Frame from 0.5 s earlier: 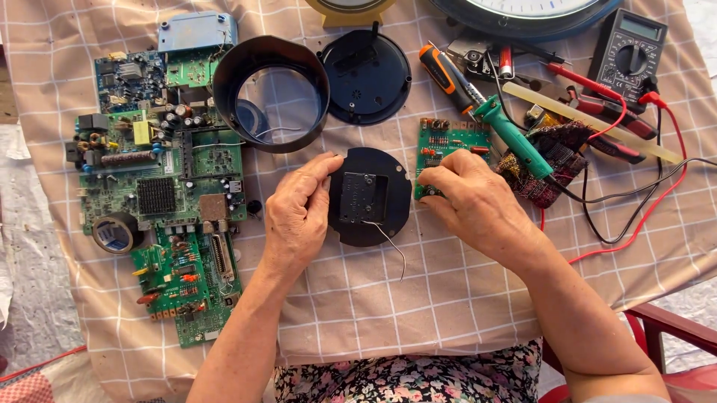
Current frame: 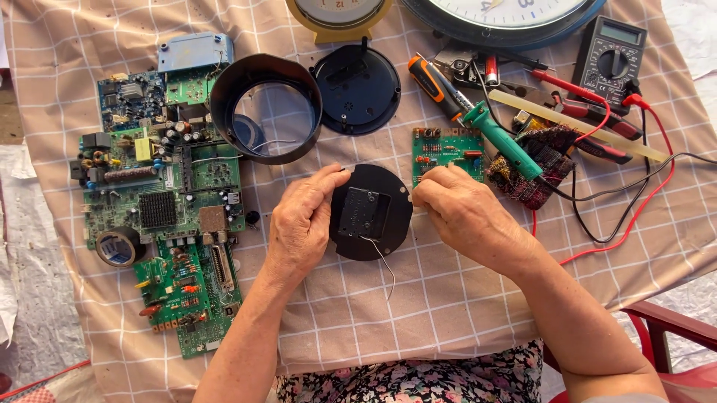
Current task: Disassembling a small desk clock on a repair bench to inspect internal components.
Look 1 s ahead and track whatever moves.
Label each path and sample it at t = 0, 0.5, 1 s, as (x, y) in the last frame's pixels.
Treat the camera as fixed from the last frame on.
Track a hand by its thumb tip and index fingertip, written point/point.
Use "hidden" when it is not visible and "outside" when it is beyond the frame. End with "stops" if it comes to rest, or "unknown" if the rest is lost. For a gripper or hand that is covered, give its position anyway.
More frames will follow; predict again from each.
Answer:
right hand: (426, 203)/(423, 207) (496, 148)/(504, 135) (508, 146)/(510, 128)

